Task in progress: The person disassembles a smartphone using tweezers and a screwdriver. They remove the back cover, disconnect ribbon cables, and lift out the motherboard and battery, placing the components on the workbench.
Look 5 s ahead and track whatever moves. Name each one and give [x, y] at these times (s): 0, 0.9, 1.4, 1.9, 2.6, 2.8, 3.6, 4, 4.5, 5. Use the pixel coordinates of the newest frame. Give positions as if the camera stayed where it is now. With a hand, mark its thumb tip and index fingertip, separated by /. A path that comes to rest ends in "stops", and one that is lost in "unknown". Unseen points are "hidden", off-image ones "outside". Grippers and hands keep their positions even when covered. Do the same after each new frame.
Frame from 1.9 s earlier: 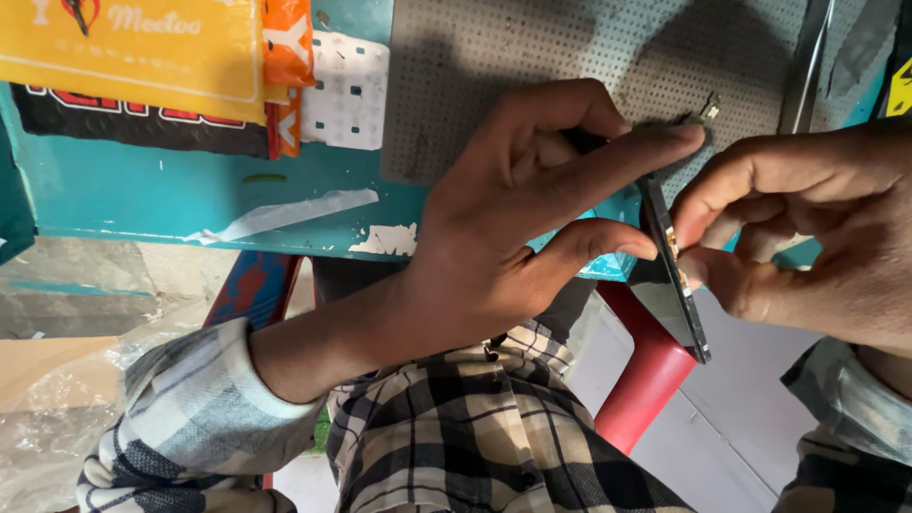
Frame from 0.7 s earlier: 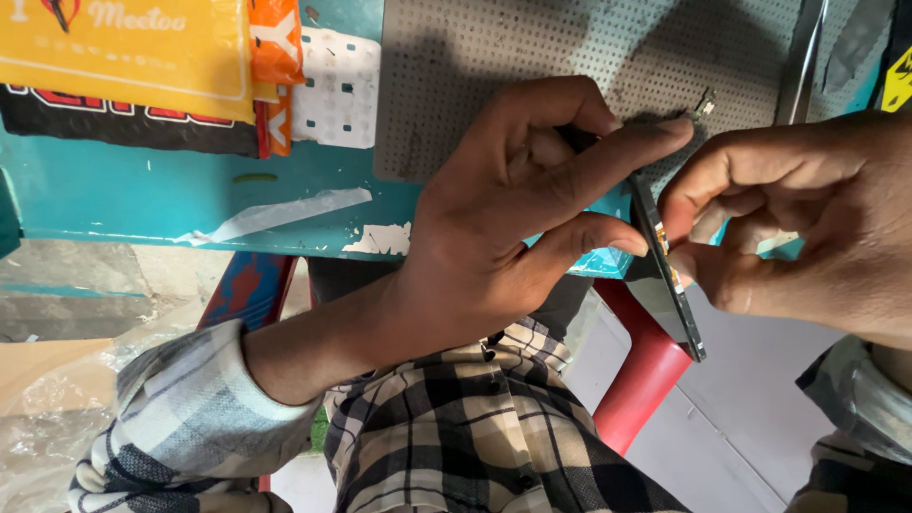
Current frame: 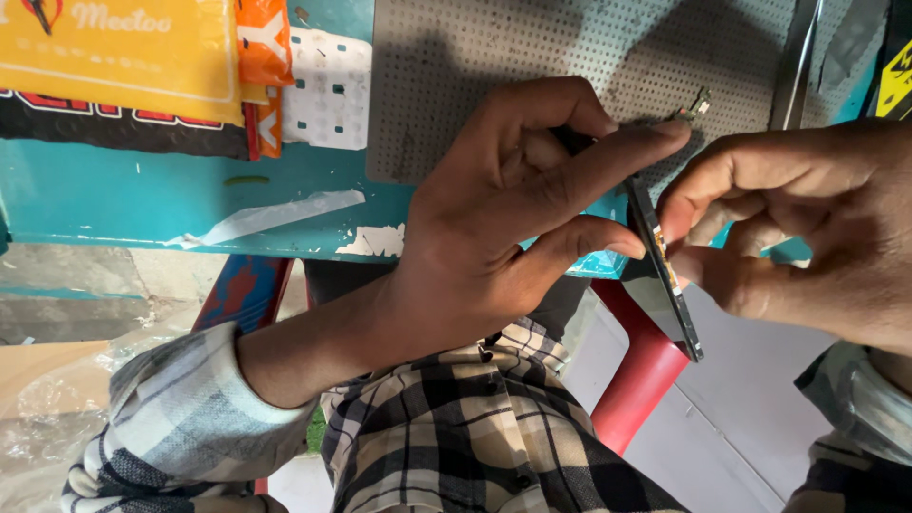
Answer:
opened smartphone frame with screen and ribbon cables: [653, 245] [655, 244] [654, 246] [656, 244] [655, 242] [656, 241] [629, 180] [651, 198] stops
left hand: [642, 260]/[651, 157] [641, 257]/[650, 156] [642, 259]/[655, 157] [635, 259]/[654, 160] [632, 262]/[654, 152] [631, 247]/[648, 135] [558, 160]/[576, 57] [625, 212]/[662, 164] [776, 440]/outside [812, 474]/[881, 488]
right hand: [689, 264]/[676, 244] [685, 262]/[675, 237] [690, 264]/[680, 239] [702, 253]/[690, 237] [701, 239]/[680, 236] [696, 237]/[673, 220] [600, 186]/[618, 153] [697, 208]/[679, 202] [804, 387]/[780, 354] [798, 387]/[787, 360]

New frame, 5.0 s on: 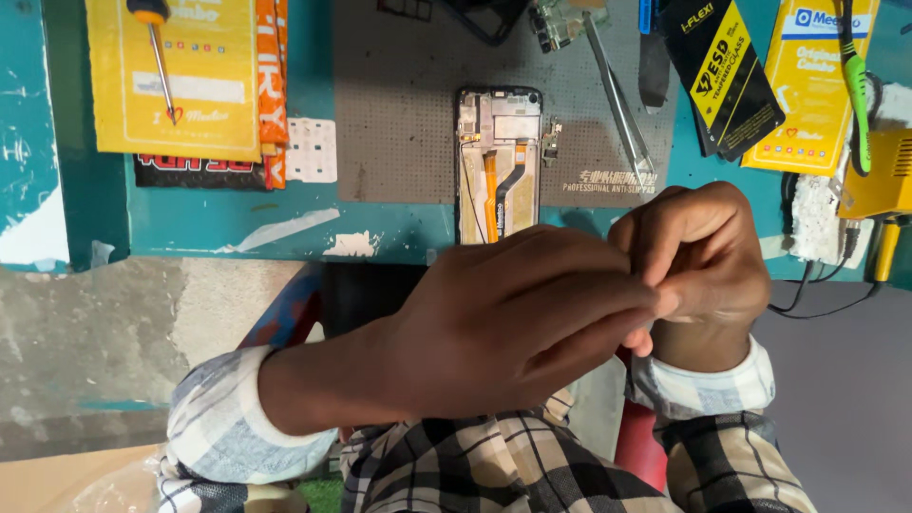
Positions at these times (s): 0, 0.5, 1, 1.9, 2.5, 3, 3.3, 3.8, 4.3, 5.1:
left hand: [640, 326]/[644, 297] [625, 324]/[629, 300] [616, 305]/[622, 281] [601, 255]/[599, 243] [568, 233]/[580, 237] [560, 236]/[575, 239] [568, 240]/[581, 243] [515, 221]/[532, 210] [492, 210]/[510, 204] [477, 182]/[459, 171]
right hand: [670, 304]/[657, 286] [652, 299]/[646, 282] [630, 281]/[635, 275] [646, 268]/[640, 260] [633, 260]/[628, 254] [661, 243]/[650, 239] [695, 261]/[668, 250] [799, 211]/[772, 202] [788, 190]/[769, 175] [480, 335]/[507, 257]

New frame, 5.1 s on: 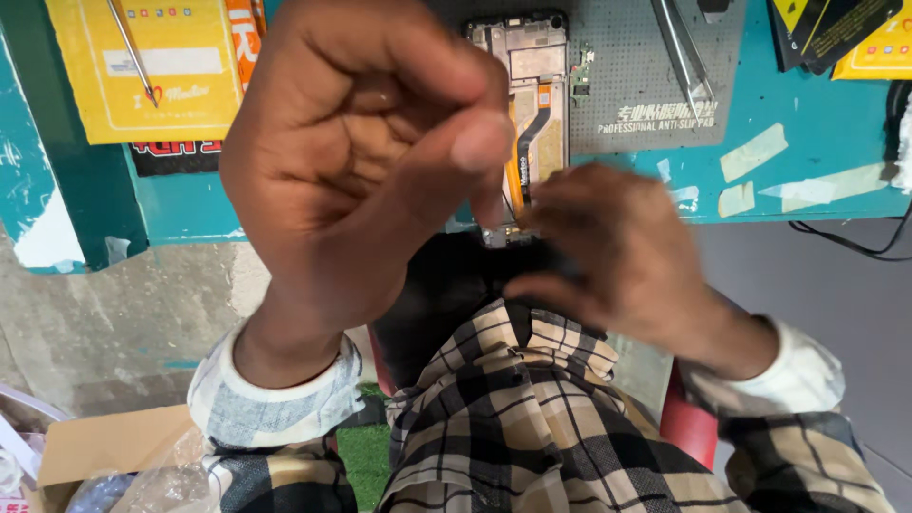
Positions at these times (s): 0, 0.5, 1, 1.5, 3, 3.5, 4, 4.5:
opened smartphone frame with screen and ribbon cables: [524, 131] [534, 123] [600, 96] [514, 111] [412, 80] [424, 88] [430, 99] [433, 106]
left hand: [475, 130]/[456, 118] [485, 42]/outside [475, 76]/[443, 14] [439, 86]/[425, 66] [527, 144]/[466, 21] [530, 143]/[466, 18] [533, 146]/[470, 21] [516, 152]/[474, 21]
right hand: [512, 294]/[538, 208] [530, 240]/[544, 223] [683, 232]/[694, 191] [637, 212]/[661, 189] [586, 244]/[556, 99] [592, 236]/[562, 119] [593, 231]/[568, 124] [594, 230]/[572, 117]

